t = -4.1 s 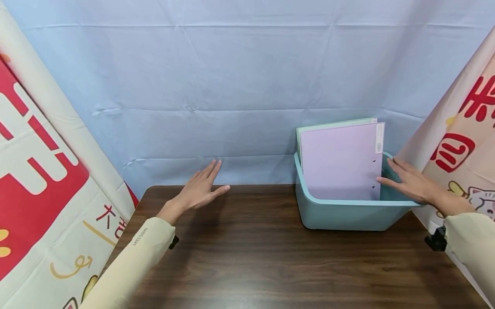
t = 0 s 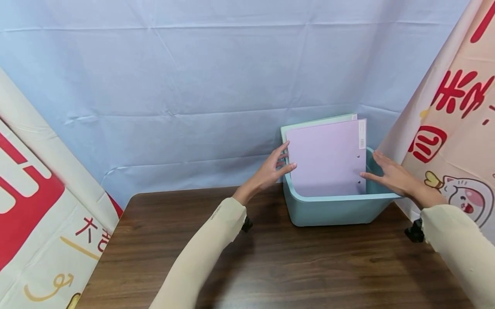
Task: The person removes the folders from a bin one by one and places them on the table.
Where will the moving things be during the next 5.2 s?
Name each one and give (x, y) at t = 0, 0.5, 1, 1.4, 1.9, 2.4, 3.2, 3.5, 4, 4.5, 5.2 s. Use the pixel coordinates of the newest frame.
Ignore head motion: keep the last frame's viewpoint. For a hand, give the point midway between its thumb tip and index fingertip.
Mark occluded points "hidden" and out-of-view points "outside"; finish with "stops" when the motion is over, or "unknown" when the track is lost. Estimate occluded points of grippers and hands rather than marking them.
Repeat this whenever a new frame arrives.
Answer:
lavender folder: (326, 160) (328, 159) (329, 159) (329, 159) (329, 160) (330, 160) (328, 159) (326, 158) (325, 154) (322, 147) (313, 138)
left hand: (298, 152) (300, 149) (306, 150) (310, 154) (317, 155) (321, 155) (315, 153) (313, 151) (311, 144) (306, 136) (293, 132)

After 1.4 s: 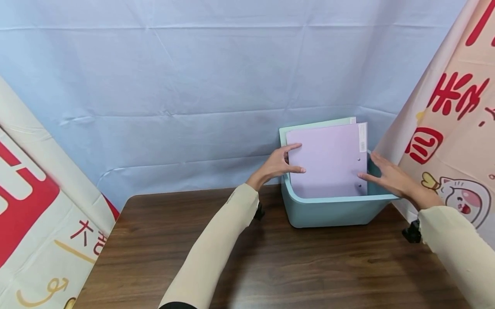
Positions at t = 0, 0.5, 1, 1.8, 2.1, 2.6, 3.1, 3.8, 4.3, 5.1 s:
lavender folder: (327, 161) (328, 162) (329, 161) (326, 161) (325, 160) (323, 156) (320, 149) (311, 140) (301, 133) (288, 123)
left hand: (309, 157) (316, 157) (319, 157) (314, 155) (312, 154) (309, 146) (305, 138) (292, 134) (280, 133) (263, 130)

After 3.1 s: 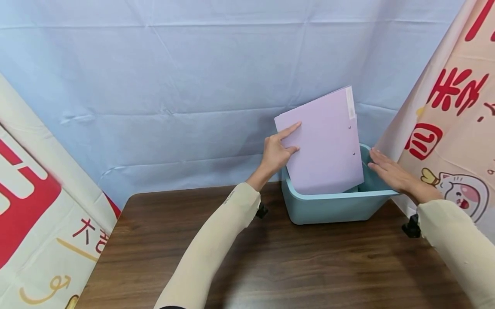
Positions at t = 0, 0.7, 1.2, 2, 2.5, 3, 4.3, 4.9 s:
lavender folder: (321, 146) (312, 137) (302, 130) (289, 121) (280, 115) (266, 113) (208, 135) (184, 151)
left hand: (305, 135) (293, 132) (281, 131) (264, 128) (253, 126) (236, 125) (177, 139) (153, 148)

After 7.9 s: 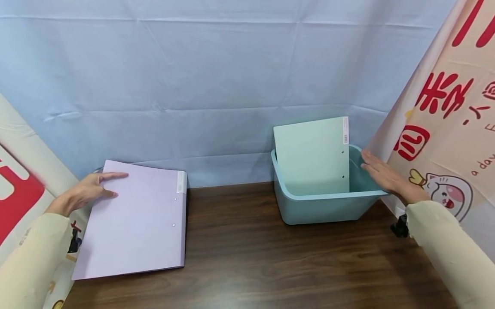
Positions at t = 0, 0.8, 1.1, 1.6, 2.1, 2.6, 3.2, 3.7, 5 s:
lavender folder: (135, 220) (123, 225) (123, 231) (131, 232) (132, 232) (149, 230) stops
left hand: (129, 186) (127, 193) (123, 196) (122, 199) (120, 203) (124, 201) (130, 194) (137, 190) (167, 182)

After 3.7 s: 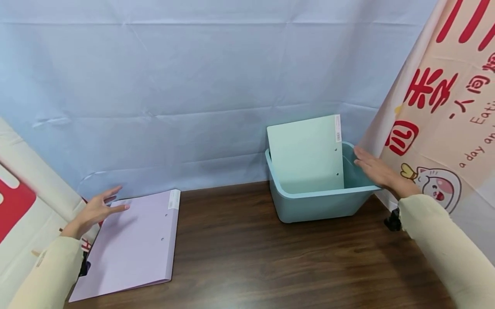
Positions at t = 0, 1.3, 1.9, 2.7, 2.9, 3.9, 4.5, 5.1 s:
left hand: (132, 195) (162, 187) (171, 184) (182, 181) (187, 179) (216, 173) (236, 168) (252, 161)

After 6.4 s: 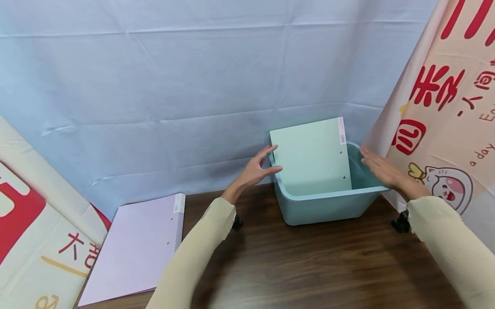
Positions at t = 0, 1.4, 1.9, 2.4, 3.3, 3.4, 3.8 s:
left hand: (285, 157) (296, 152) (305, 153) (314, 154) (309, 152) (308, 150) (299, 144)

